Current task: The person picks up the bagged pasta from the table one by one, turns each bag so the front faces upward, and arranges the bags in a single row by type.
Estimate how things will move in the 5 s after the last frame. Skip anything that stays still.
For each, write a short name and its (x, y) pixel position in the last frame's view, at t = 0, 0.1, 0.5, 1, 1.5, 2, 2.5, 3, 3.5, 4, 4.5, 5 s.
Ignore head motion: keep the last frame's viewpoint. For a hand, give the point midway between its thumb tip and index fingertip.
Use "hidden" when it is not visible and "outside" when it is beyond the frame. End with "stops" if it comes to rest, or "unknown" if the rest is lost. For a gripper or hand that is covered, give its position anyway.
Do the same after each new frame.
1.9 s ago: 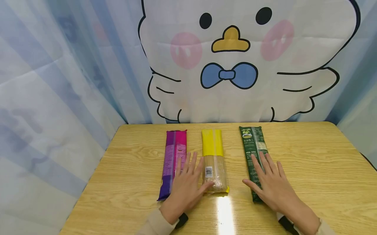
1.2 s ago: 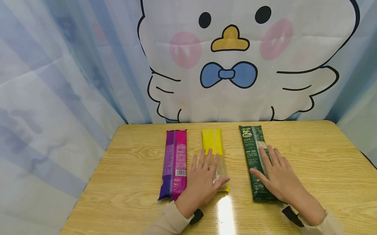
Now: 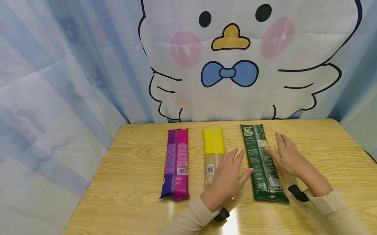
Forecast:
green spaghetti bag with red label: (260, 161) (260, 161) (260, 161) (260, 161) (260, 161) (260, 161) (260, 161) (260, 160) (262, 160) (263, 157) (262, 154) (261, 153)
left hand: (249, 158) (250, 157) (253, 158) (254, 159) (255, 161) (255, 162) (255, 162) (254, 162) (256, 161) (255, 158) (256, 151) (259, 152)
right hand: (270, 140) (270, 140) (270, 139) (269, 139) (267, 142) (265, 145) (266, 149) (266, 148) (265, 145) (265, 141) (263, 139) (261, 139)

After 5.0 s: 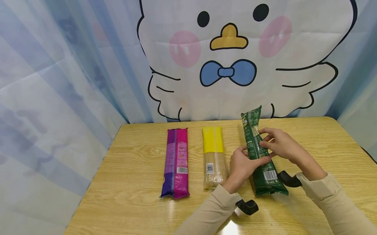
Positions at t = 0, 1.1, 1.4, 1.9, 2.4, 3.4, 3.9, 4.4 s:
green spaghetti bag with red label: (259, 151) (259, 152) (260, 151) (264, 151) (266, 150) (265, 142) (262, 144) (265, 145)
left hand: (257, 150) (254, 152) (255, 153) (259, 154) (261, 154) (264, 155) stops
right hand: (259, 138) (264, 133) (266, 133) (268, 134) (269, 131) (270, 125) (269, 126) (273, 128)

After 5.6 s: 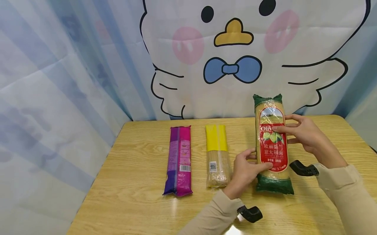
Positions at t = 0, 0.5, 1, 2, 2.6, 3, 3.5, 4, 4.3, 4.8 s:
green spaghetti bag with red label: (272, 144) (274, 144) (276, 147) (277, 155) stops
left hand: (265, 155) (267, 152) (271, 157) (275, 163) (269, 165) (264, 159) (250, 151) (233, 144) (225, 144) (214, 146)
right hand: (275, 123) (278, 122) (278, 126) (279, 134) (280, 135) (281, 131) (271, 128) (261, 128) (255, 129) (244, 135)

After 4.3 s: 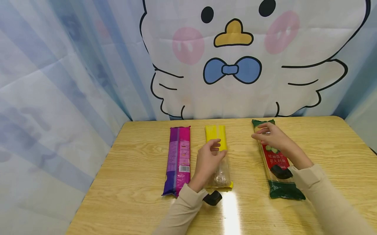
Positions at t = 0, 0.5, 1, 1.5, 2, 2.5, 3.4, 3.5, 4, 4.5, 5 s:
left hand: (224, 144) (213, 146) (209, 149) (208, 150) (209, 151) (211, 152) (217, 149) (218, 149) (225, 151) (221, 153) (221, 151)
right hand: (255, 130) (243, 135) (232, 140) (227, 144) (224, 146) (224, 147) (224, 143) (224, 143) (224, 143) (223, 142) (228, 135)

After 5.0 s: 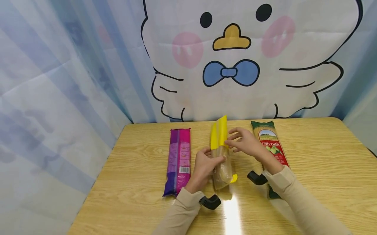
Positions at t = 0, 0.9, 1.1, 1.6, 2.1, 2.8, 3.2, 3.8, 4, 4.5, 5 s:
yellow and clear spaghetti bag: (221, 151) (228, 149) (229, 150) (230, 148) (228, 143) (225, 141) (223, 141) (227, 143) stops
left hand: (220, 152) (226, 152) (228, 152) (228, 151) (229, 148) (225, 146) (221, 145) (221, 146) stops
right hand: (227, 137) (233, 128) (234, 127) (233, 126) (232, 121) (230, 119) (234, 121) (234, 123) (235, 123) (236, 123) (236, 126)

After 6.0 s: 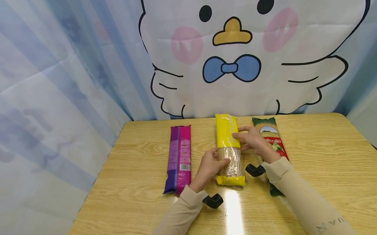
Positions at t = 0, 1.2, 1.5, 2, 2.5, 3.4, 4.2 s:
left hand: (227, 154) (221, 154) (215, 151) (205, 149) (193, 148) (177, 150) (174, 155)
right hand: (235, 132) (236, 133) (230, 133) (218, 133) (211, 133) (196, 141) (190, 149)

